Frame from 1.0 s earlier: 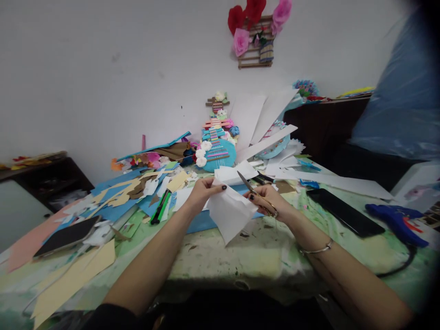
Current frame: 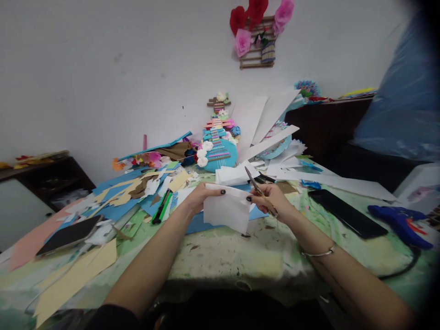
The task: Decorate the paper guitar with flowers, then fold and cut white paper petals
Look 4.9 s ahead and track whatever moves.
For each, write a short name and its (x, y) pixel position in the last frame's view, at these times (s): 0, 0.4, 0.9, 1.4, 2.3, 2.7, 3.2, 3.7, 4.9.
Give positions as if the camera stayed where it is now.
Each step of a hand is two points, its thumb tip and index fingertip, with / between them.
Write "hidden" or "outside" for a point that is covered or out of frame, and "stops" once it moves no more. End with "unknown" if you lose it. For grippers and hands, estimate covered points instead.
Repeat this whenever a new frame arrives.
gold-handled scissors: (259, 191) (259, 191) (251, 208) (252, 206) (251, 208) (253, 209) stops
folded white paper sheet: (228, 206) (230, 209) (222, 199) (225, 201) (228, 208) (228, 210) (229, 207) stops
left hand: (224, 192)/(225, 192) (227, 190)/(221, 188) (218, 183)/(218, 177) (221, 186)/(224, 181) (238, 200)/(232, 192) (237, 203)/(229, 194) (236, 203)/(227, 193) (233, 200)/(233, 195) (234, 202)/(230, 197)
right hand: (248, 198)/(251, 200) (247, 197)/(250, 201) (257, 208)/(243, 228) (258, 207)/(243, 224) (254, 210)/(241, 224) (263, 211)/(248, 229) (257, 209)/(250, 229) (253, 210)/(247, 224) (262, 209)/(250, 229)

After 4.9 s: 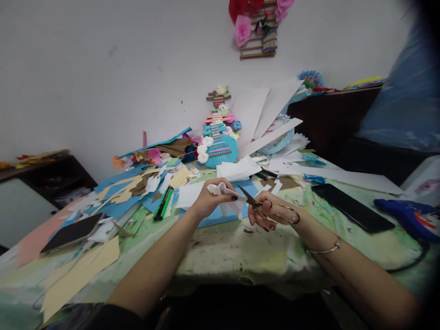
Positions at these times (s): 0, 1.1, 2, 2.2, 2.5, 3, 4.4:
left hand: (236, 198)/(232, 193) (231, 192)/(230, 189) (234, 195)/(231, 189) (233, 194)/(229, 188) (226, 184)/(226, 184) (231, 192)/(231, 191) (227, 189)/(227, 188)
right hand: (265, 205)/(253, 224) (256, 207)/(255, 223) (255, 209)/(252, 222) (251, 207)/(254, 221) (255, 202)/(252, 219) (253, 206)/(248, 222) (248, 210)/(241, 208)

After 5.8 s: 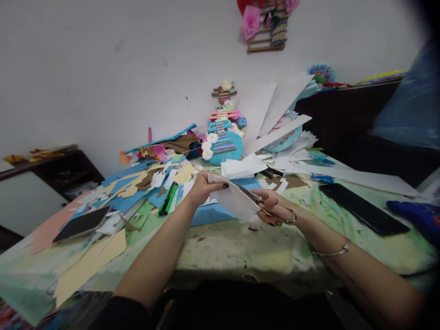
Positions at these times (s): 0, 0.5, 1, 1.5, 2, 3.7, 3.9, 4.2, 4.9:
folded white paper sheet: (236, 200) (237, 205) (238, 205) (239, 206) (238, 207) (234, 212) stops
left hand: (228, 186)/(227, 184) (235, 192)/(233, 191) (236, 193)/(234, 192) (236, 194)/(236, 190) (235, 194)/(235, 190) (231, 192)/(240, 192) (237, 193)/(240, 193) (236, 194)/(239, 190) (237, 195)/(241, 186)
right hand: (260, 199)/(246, 205) (267, 197)/(242, 207) (266, 197)/(241, 205) (268, 198)/(240, 205) (258, 199)/(241, 205) (251, 206)/(241, 204) (254, 204)/(242, 205) (260, 201)/(243, 207) (257, 205)/(246, 206)

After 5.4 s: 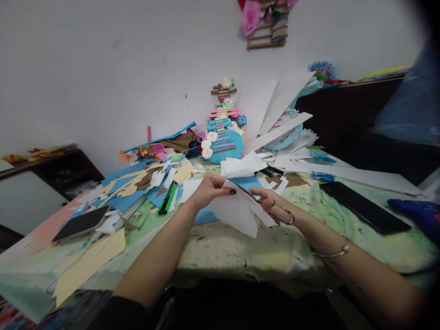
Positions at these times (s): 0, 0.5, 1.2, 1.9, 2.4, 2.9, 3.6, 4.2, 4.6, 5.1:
gold-handled scissors: (259, 202) (258, 201) (259, 202) (258, 202) (266, 186) (274, 183) (276, 183) (282, 176) (291, 170) (275, 180)
folded white paper sheet: (236, 211) (236, 212) (235, 215) (235, 217) (240, 213) (195, 188) (203, 188) (199, 185) stops
folded white paper sheet: hidden hidden hidden hidden hidden hidden (238, 165) (243, 164) (241, 164) (256, 173)
narrow white paper strip: (262, 214) (263, 215) (265, 216) (261, 218) (256, 190) (262, 190) (262, 191) (262, 195) stops
left hand: (234, 192)/(235, 191) (234, 193)/(235, 193) (239, 197)/(240, 196) (240, 199)/(242, 198) (234, 200)/(236, 197) (200, 179)/(198, 178) (206, 181)/(209, 173) (240, 176)/(237, 173) (246, 171)/(242, 172) (268, 193)/(265, 191)
right hand: (262, 200)/(249, 203) (257, 204)/(248, 204) (259, 205)/(247, 201) (252, 209)/(245, 203) (254, 197)/(253, 185) (262, 187)/(266, 182) (264, 184)/(267, 179) (270, 174)/(273, 177) (278, 169)/(281, 172) (260, 179)/(262, 182)

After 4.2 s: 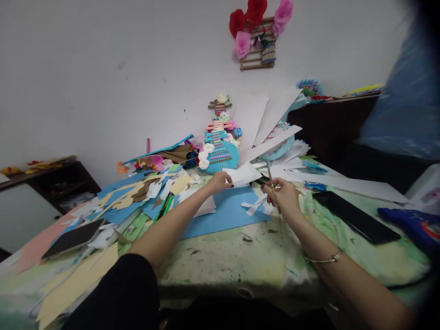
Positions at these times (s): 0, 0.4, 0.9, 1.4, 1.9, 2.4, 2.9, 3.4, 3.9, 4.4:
gold-handled scissors: (274, 187) (282, 181) (267, 191) (261, 190) (257, 194) (266, 184) (250, 217) stops
folded white paper sheet: (237, 175) (234, 176) (247, 185) (242, 216) (237, 217) (219, 203) (220, 203) (222, 207) (224, 216) (225, 219)
left hand: (234, 186)/(232, 184) (239, 182)/(236, 183) (260, 204)/(258, 202) (243, 183)/(241, 184) (240, 201)/(234, 199) (218, 186)/(207, 189) (221, 193)/(208, 194) (223, 190)/(210, 194) (228, 204)/(212, 201) (232, 209)/(213, 204)
right hand: (262, 185)/(266, 187) (269, 180)/(273, 183) (252, 190)/(255, 192) (250, 199)/(252, 198) (245, 204)/(247, 202) (262, 188)/(257, 198) (256, 220)/(242, 237) (262, 206)/(239, 235) (263, 216)/(239, 237) (254, 221)/(241, 235)

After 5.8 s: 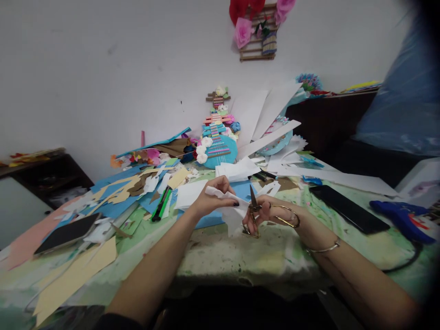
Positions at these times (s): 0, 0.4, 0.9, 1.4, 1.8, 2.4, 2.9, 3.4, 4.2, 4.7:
left hand: (239, 203)/(224, 194) (237, 203)/(223, 193) (237, 201)/(227, 190) (240, 203)/(227, 191) (241, 203)/(228, 193) (241, 202)/(229, 192) (233, 195)/(230, 189) (231, 196)/(228, 193) (232, 202)/(231, 192) (233, 202)/(233, 191)
right hand: (261, 213)/(247, 224) (256, 214)/(252, 221) (256, 213)/(253, 223) (254, 213)/(250, 224) (254, 213)/(250, 224) (254, 216)/(254, 223) (253, 210)/(255, 219) (255, 208)/(251, 221) (257, 216)/(251, 224) (254, 213)/(254, 223)

